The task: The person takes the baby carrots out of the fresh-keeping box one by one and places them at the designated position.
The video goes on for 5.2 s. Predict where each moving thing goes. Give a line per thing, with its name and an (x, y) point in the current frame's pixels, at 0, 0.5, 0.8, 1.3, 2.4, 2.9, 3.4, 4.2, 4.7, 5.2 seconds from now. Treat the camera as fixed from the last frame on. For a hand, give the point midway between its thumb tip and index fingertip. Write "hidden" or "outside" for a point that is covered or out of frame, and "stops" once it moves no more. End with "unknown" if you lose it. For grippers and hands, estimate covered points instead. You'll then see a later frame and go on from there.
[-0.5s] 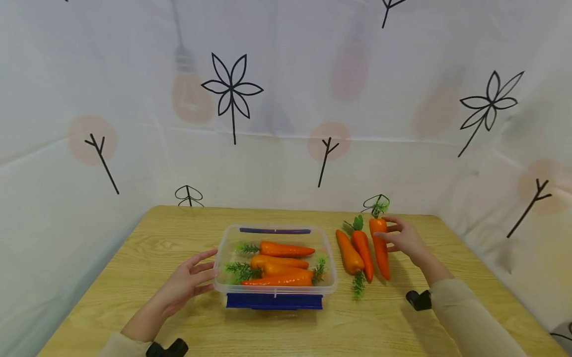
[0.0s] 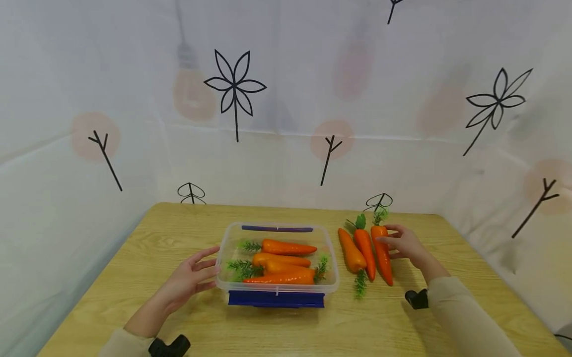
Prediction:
right hand: (389, 234) (388, 238) (388, 241) (391, 241) (395, 217) (377, 210) (352, 208) (319, 210) (299, 216) (285, 232)

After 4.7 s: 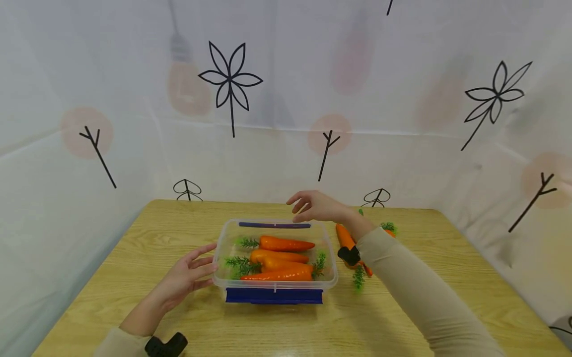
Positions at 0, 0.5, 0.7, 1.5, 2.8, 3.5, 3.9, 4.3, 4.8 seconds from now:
long light-orange toy carrot with green top: (283, 265) (283, 265) (283, 265) (283, 265) (279, 264) (276, 256) (275, 246) (276, 236) (283, 225)
right hand: (297, 213) (283, 229) (281, 235) (279, 253) (280, 265) (273, 253) (271, 238) (274, 222) (288, 208)

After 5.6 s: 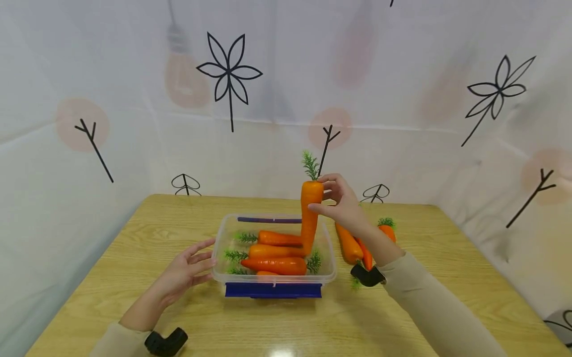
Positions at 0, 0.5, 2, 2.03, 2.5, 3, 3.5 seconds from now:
long light-orange toy carrot with green top: (310, 215) (332, 218) (393, 240) (394, 240) (400, 244) (407, 249) (407, 252)
right hand: (322, 193) (345, 195) (407, 218) (408, 218) (414, 223) (416, 227) (415, 231)

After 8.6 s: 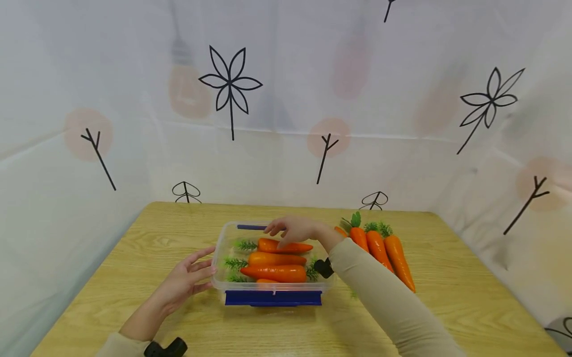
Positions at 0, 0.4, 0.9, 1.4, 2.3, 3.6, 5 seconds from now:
deep-orange toy carrot with light green top: (283, 247) (282, 250) (282, 250) (280, 246) (285, 229) (331, 236) (389, 245)

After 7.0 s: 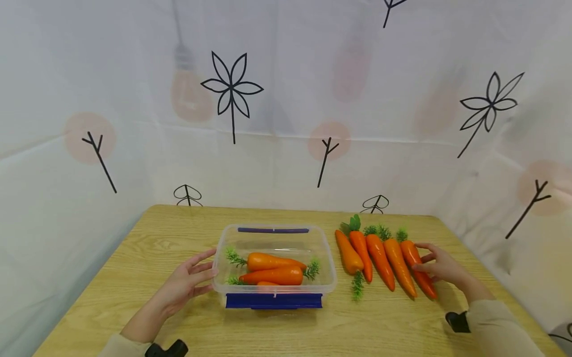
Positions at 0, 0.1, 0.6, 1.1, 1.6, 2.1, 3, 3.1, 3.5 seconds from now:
right hand: (424, 258) (425, 257) (428, 245) (412, 230) (390, 224) (365, 222) (321, 223) (316, 223) (298, 226)

